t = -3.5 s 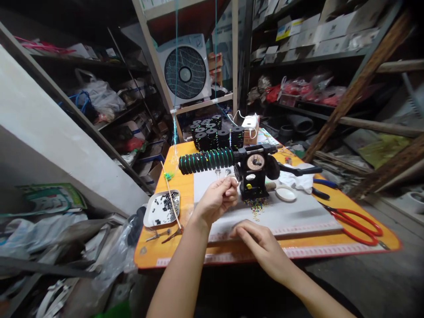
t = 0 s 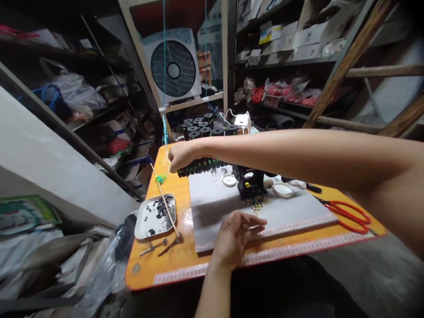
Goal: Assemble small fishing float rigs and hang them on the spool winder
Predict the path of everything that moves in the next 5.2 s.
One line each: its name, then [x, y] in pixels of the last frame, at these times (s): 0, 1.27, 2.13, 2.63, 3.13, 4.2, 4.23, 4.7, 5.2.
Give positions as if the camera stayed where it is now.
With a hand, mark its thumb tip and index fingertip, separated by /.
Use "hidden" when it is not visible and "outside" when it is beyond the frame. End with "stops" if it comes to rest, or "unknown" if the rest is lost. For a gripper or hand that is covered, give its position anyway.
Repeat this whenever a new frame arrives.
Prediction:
black hand-crank winder with spools: [232, 168] [232, 168] [236, 160] [236, 160] [236, 160] [242, 159] [241, 159] [236, 160] [237, 160]
left hand: [240, 211]/[247, 225] [253, 241]/[259, 259] [253, 261]/[259, 279] unknown
right hand: [170, 169]/[174, 165] [176, 157]/[184, 149] [191, 148]/[202, 153] [196, 138]/[203, 146] [238, 165]/[218, 169] [235, 142]/[212, 137] [234, 142]/[212, 137] [213, 159]/[203, 152] [208, 147]/[214, 154]

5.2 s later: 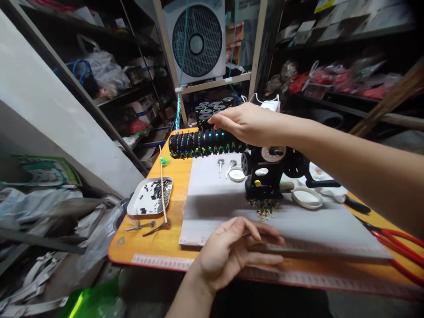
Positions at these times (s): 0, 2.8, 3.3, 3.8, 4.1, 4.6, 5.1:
orange float stopper bundle: [160, 228] [197, 259] [186, 260] [175, 269] [184, 267] [134, 277] [167, 233]
left hand: [244, 219]/[255, 242] [213, 258]/[213, 263] [192, 263]/[194, 256] [180, 267]/[188, 283] [188, 270]/[190, 263] [139, 276]/[147, 284] [163, 243]/[164, 227]
right hand: [208, 123]/[219, 137] [220, 258]/[208, 255] [213, 265]/[205, 267] [217, 272]/[206, 272] [213, 272]/[201, 268] [201, 273]/[194, 271] [200, 264]/[194, 263]

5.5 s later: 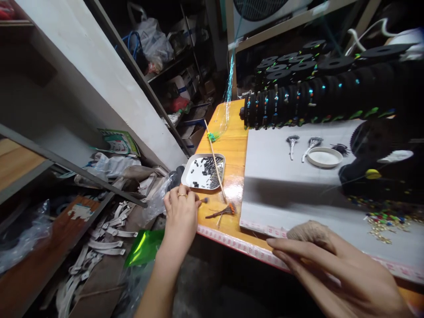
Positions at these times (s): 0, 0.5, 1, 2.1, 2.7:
gray float stopper bundle: [201, 201] [261, 240] [256, 247] [260, 270] [267, 283]
left hand: [195, 200]/[197, 200] [266, 243]/[273, 255] [271, 252]/[275, 259] [268, 272]/[276, 286] [270, 281]/[280, 289]
right hand: [286, 259]/[274, 250] [294, 252]/[284, 248] [299, 258]/[293, 263] [293, 272]/[283, 277] [304, 261]/[304, 273]

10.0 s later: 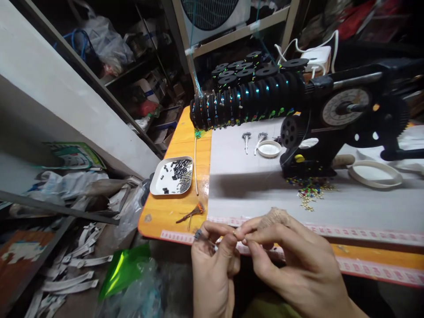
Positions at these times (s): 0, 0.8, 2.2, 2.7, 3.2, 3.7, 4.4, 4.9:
gray float stopper bundle: [199, 235] [196, 244] [203, 259] [229, 253] [200, 264] [199, 262] [203, 257] [180, 276]
left hand: [231, 231]/[225, 239] [239, 241]/[228, 236] [221, 261]/[233, 260] [235, 248]/[246, 272] [214, 260]/[221, 270] [212, 260]/[218, 269] [216, 258]/[224, 273] [193, 253]/[199, 246]
right hand: [251, 240]/[251, 248] [244, 240]/[237, 248] [255, 259]/[244, 264] [241, 253]/[230, 257] [255, 253]/[245, 253] [255, 257]/[245, 259] [254, 257]/[242, 258] unknown

